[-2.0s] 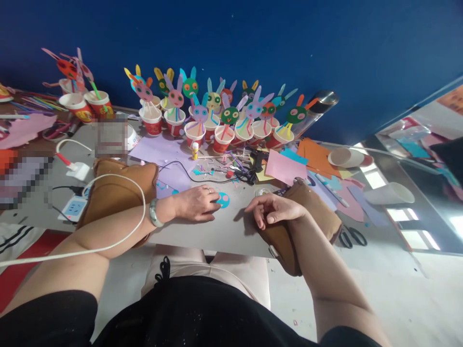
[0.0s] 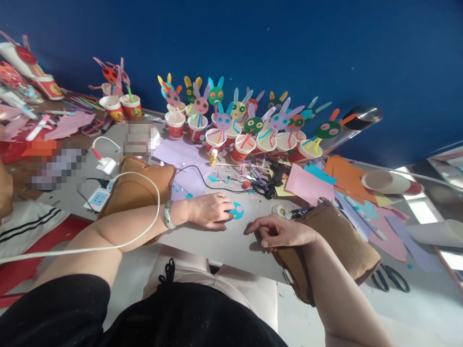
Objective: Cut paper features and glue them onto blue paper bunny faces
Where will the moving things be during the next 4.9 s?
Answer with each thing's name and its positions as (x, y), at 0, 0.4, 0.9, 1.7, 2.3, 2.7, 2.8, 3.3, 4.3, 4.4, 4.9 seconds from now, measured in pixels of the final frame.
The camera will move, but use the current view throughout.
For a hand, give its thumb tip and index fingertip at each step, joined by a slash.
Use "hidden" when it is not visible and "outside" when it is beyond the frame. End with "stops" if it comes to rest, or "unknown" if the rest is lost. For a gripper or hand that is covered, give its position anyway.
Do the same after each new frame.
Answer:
left hand: (227, 230)/(227, 219) (226, 229)/(227, 219) (226, 228)/(228, 219) (226, 226)/(226, 218) (227, 226)/(229, 219) (227, 220)/(224, 218) (227, 220)/(223, 218) (227, 216)/(224, 216) (228, 213)/(223, 215) stops
right hand: (260, 245)/(245, 235) (260, 245)/(245, 234) (258, 241)/(244, 232) (246, 244)/(240, 242) (238, 233)/(237, 230) (238, 219)/(235, 217) (237, 216)/(234, 215) stops

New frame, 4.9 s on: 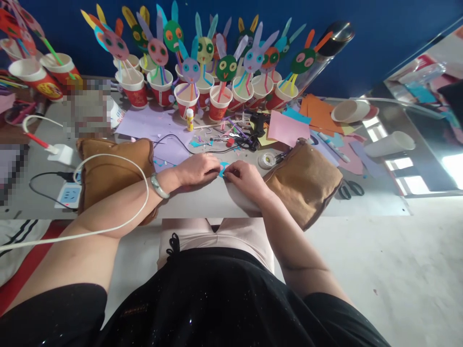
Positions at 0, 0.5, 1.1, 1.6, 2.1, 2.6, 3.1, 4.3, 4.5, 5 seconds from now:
left hand: (220, 172)/(215, 176) (219, 172)/(215, 176) (219, 172)/(217, 175) (219, 173)/(217, 176) (227, 155)/(225, 165) (225, 157)/(223, 163) (226, 155)/(219, 160) (223, 157)/(218, 160) (225, 158)/(218, 161) (221, 160)/(219, 162)
right hand: (227, 173)/(225, 174) (224, 172)/(223, 173) (224, 173)/(224, 174) (224, 171)/(225, 174) (223, 152)/(228, 158) (224, 156)/(226, 160) (222, 152)/(225, 158) (223, 153)/(226, 160) (221, 155)/(225, 160) (220, 158)/(224, 162)

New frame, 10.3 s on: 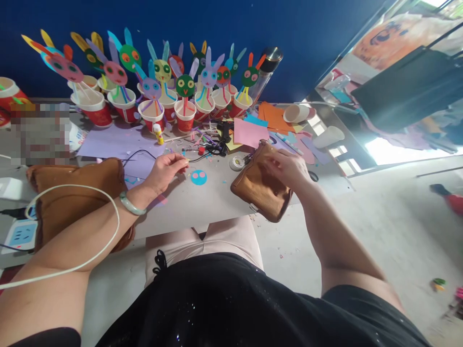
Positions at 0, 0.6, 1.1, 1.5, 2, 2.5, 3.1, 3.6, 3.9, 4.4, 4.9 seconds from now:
small purple and black thread snips: (248, 158) (246, 155) (210, 153) (199, 152) (197, 159) stops
tan cushion with dark brown trim: (263, 183) (265, 185) (268, 172) stops
right hand: (267, 160)/(263, 157) (252, 155)/(247, 158) (210, 140)/(214, 143) (198, 150)/(206, 160) (198, 151)/(198, 172) (195, 155)/(196, 172) (195, 156)/(199, 171) stops

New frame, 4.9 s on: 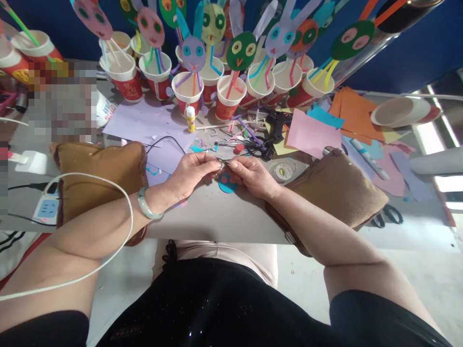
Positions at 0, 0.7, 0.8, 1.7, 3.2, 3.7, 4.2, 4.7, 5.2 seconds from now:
small purple and black thread snips: (229, 165) (229, 164) (228, 164) (228, 165) (236, 158) stops

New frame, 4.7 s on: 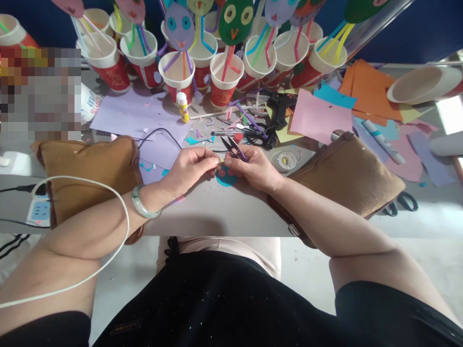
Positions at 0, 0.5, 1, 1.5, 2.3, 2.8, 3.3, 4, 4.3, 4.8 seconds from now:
small purple and black thread snips: (235, 149) (234, 148) (228, 159) (227, 157) (225, 156) (225, 155) (224, 156) (225, 155) (225, 155) (233, 147)
right hand: (221, 160)/(228, 165) (229, 152)/(227, 164) (230, 153)/(228, 171) (227, 155)/(227, 170) (224, 154)/(227, 169) (224, 153)/(225, 168) (222, 155)/(226, 169) (222, 154)/(225, 167) (222, 153)/(227, 168) (222, 158)/(228, 159)

